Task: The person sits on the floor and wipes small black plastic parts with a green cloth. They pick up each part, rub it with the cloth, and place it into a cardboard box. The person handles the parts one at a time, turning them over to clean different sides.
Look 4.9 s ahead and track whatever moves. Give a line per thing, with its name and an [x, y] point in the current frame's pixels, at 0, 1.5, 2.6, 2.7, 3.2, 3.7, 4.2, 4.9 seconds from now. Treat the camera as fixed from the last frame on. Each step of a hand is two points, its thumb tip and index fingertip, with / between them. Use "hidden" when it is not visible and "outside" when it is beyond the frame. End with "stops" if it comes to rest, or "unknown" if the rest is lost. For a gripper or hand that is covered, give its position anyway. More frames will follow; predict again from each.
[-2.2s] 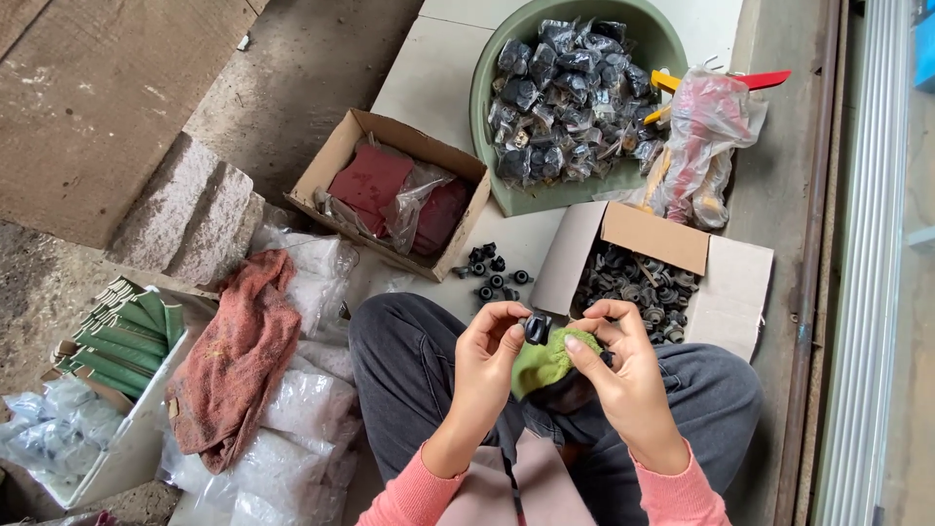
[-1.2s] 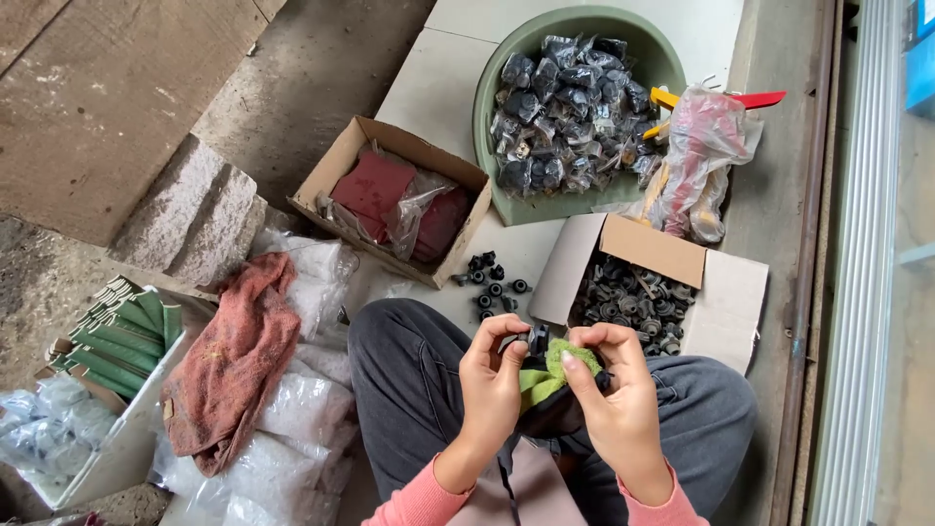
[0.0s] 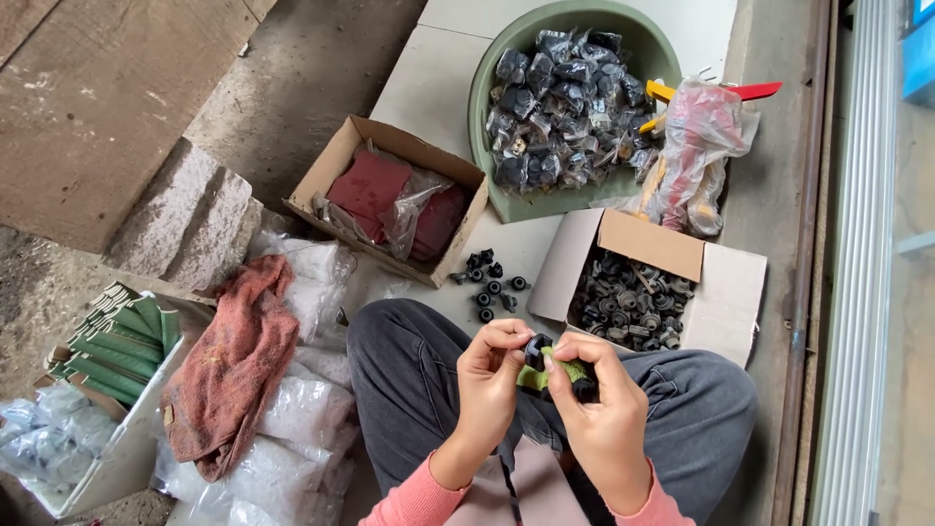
green cloth with black edge: [552, 377] [555, 364] [568, 383] [567, 374] [572, 347] [515, 337] [551, 371] [554, 383]
small black plastic part: [536, 351] [547, 346] [556, 345] [550, 345] [542, 343] [540, 344] [542, 353] [540, 367]
left hand: [524, 346]/[525, 347] [522, 338]/[530, 311] [555, 359]/[556, 325] [550, 358]/[548, 333] [533, 350]/[528, 337] [539, 356]/[536, 343] [544, 363]/[538, 345] [528, 372]/[525, 361]
right hand: [557, 362]/[559, 359] [552, 361]/[574, 347] [582, 375]/[581, 346] [582, 365]/[564, 345] [611, 354]/[601, 339] [557, 368]/[554, 360] [561, 373]/[559, 362] [602, 340]/[598, 318]

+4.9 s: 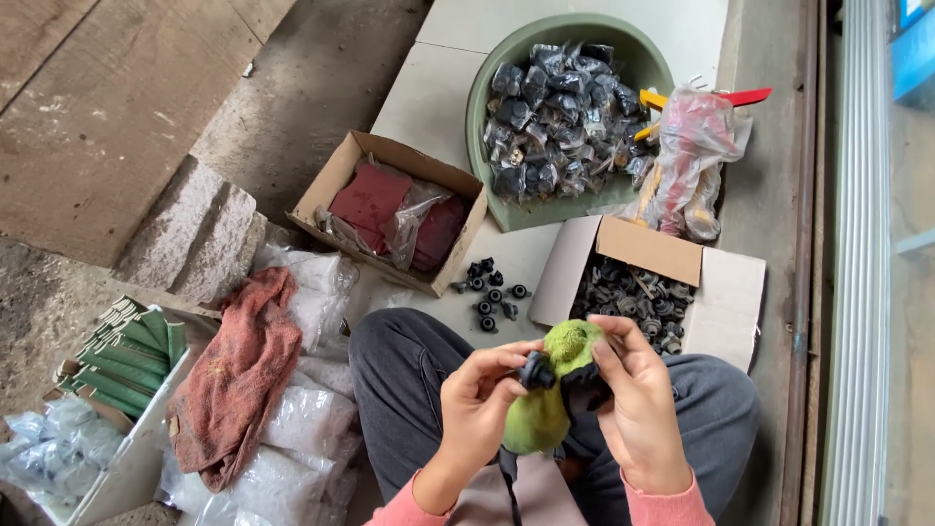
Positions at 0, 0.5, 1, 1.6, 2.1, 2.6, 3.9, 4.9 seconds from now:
green cloth with black edge: [552, 387] [522, 313] [536, 391] [529, 356] [532, 366] [537, 370] [556, 361] [551, 370]
small black plastic part: [536, 371] [523, 371] [527, 368] [517, 354] [520, 360] [523, 360] [533, 352] [536, 353]
left hand: [525, 376]/[521, 365] [525, 370]/[526, 361] [517, 367]/[524, 354] [517, 358]/[519, 344] [514, 368]/[512, 366] [507, 365]/[515, 364] [528, 356]/[534, 331] [524, 356]/[526, 349]
right hand: [598, 343]/[594, 323] [556, 380]/[542, 375] [553, 372]/[540, 369] [536, 373]/[531, 342] [546, 385]/[551, 370] [549, 379]/[541, 365] [563, 371]/[560, 354] [551, 372]/[539, 350]

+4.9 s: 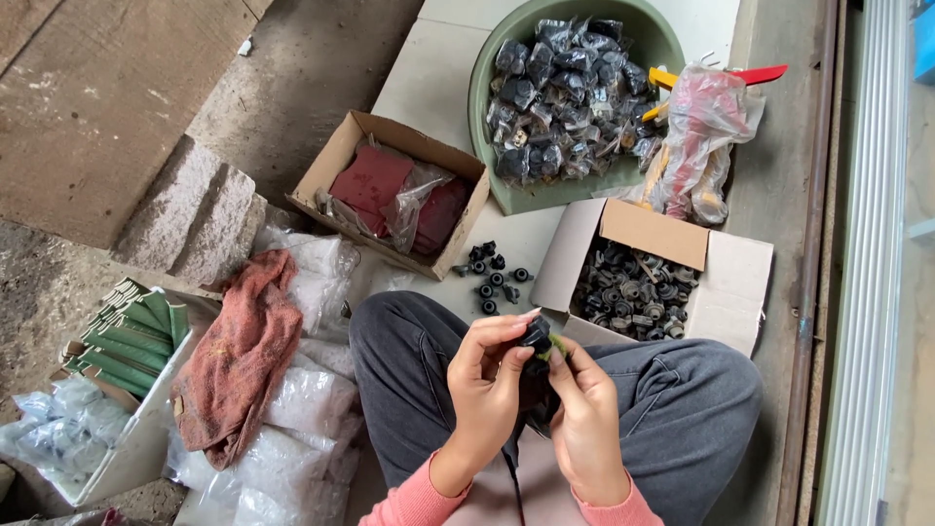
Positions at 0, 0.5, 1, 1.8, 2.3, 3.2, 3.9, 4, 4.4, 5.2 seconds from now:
green cloth with black edge: [551, 354] [548, 351] [543, 327] [533, 300] [531, 342] [531, 355] [533, 345] [526, 348] [521, 339] [521, 339]
small black plastic part: [535, 336] [521, 330] [554, 368] [556, 347] [554, 347] [536, 353] [555, 347] [545, 342] [507, 304] [484, 278]
left hand: [523, 340]/[524, 332] [511, 337]/[504, 334] [559, 386]/[546, 354] [537, 335]/[554, 312] [544, 373]/[536, 337] [526, 341]/[530, 337] [544, 354]/[542, 334] [537, 346]/[531, 332] [489, 297]/[498, 292] [509, 276]/[505, 262]
right hand: [551, 355]/[538, 334] [572, 355]/[566, 338] [574, 346]/[573, 347] [550, 354]/[551, 332] [567, 342]/[562, 332] [543, 345]/[535, 333] [565, 339]/[564, 325] [556, 338]/[553, 320] [515, 299]/[514, 289] [544, 280]/[538, 275]

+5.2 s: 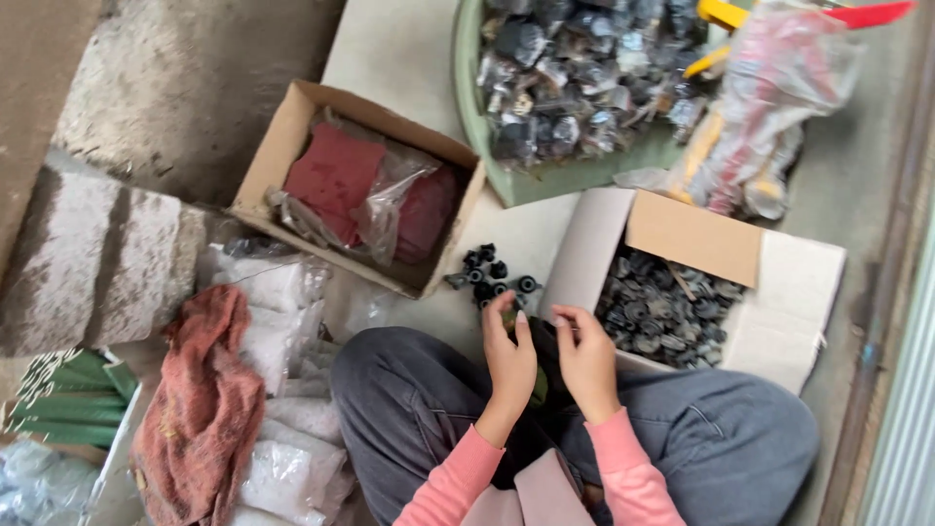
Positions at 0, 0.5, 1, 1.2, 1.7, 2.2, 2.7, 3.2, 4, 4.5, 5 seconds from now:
green cloth with black edge: [538, 365] [538, 365] [538, 365] [538, 365] [519, 381] [598, 447] [581, 477] [603, 511] [614, 473] outside [574, 512]
small dusty black plastic part: hidden hidden [630, 315] [560, 341] [510, 371] [542, 489] [569, 505] outside [568, 517] [564, 493] [572, 519]
left hand: [518, 316]/[512, 294] [648, 315]/[661, 295] [627, 328]/[618, 294] [569, 356]/[561, 325] [513, 381]/[508, 348] [544, 518]/[538, 454] [576, 509]/[563, 511] outside/[579, 523] outside/[550, 492] [578, 510]/[564, 479] outside/[569, 495]
right hand: [562, 320]/[554, 309] [665, 318]/[685, 311] [644, 328]/[643, 319] [574, 352]/[570, 343] [520, 367]/[526, 363] [608, 435]/[604, 407] [589, 495]/[577, 474] outside [649, 499]/[649, 507] outside/[599, 518] outside/[603, 504]

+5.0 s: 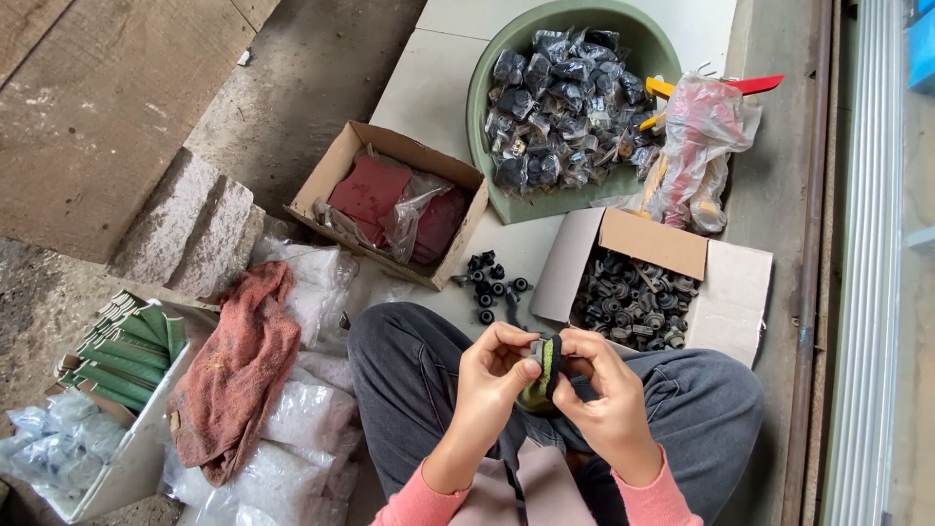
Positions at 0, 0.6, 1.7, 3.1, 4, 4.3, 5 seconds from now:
green cloth with black edge: [541, 377] [547, 353] [549, 372] [560, 378] [550, 384] [546, 387] [538, 402]
small dusty black plastic part: [535, 351] [534, 336] [537, 349] [547, 366] [543, 359] [545, 353] [548, 344]
left hand: [541, 358]/[534, 343] [540, 345]/[522, 333] [534, 349]/[533, 345] [546, 363]/[545, 356] [539, 363]/[542, 344] [535, 358]/[542, 337] [529, 339]/[549, 349]
right hand: [557, 374]/[558, 350] [565, 354]/[561, 349] [573, 357]/[559, 354] [578, 357]/[565, 355] [570, 355]/[558, 341] [568, 349]/[551, 338] [556, 371]/[537, 360]

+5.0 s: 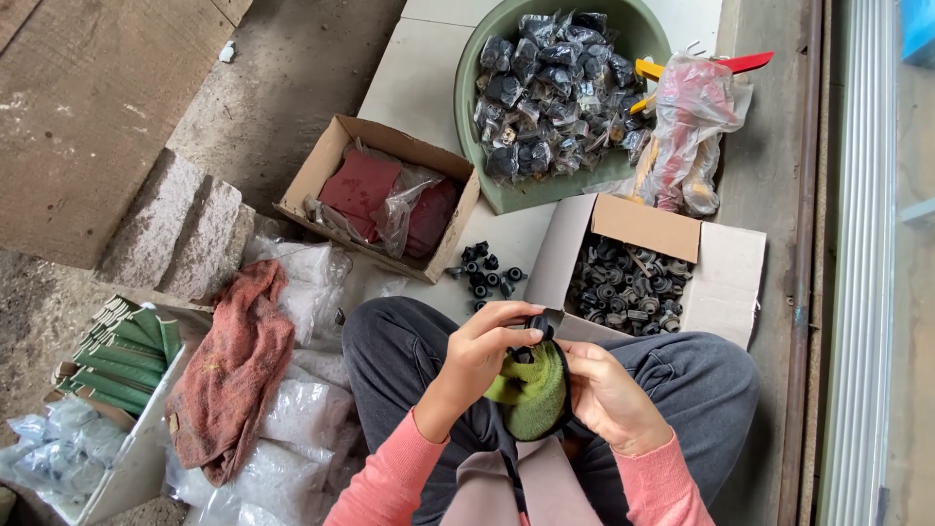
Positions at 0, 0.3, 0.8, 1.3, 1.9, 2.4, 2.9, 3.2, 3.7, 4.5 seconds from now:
green cloth with black edge: [532, 389] [555, 354] [533, 355] [548, 367] [550, 339] [546, 342] [548, 376] [525, 352] [537, 387] [541, 370]
small dusty black plastic part: [538, 330] [531, 326] [541, 332] [532, 339] [531, 332] [530, 335] [532, 347] [531, 356] [531, 344] [523, 340]
left hand: [518, 327]/[538, 335] [517, 330]/[516, 322] [522, 337]/[538, 338] [515, 342]/[517, 338] [518, 333]/[532, 344] [523, 344]/[513, 330] [517, 353]/[520, 330] [516, 361]/[525, 346] [522, 345]/[524, 322] [518, 350]/[512, 342]
right hand: [548, 357]/[529, 347] [589, 333]/[582, 309] [554, 349]/[555, 334] [581, 340]/[581, 333] [573, 355]/[574, 337] [566, 357]/[573, 341] [556, 357]/[549, 341] [551, 374]/[557, 369] [558, 353]/[559, 345] [557, 373]/[560, 360]

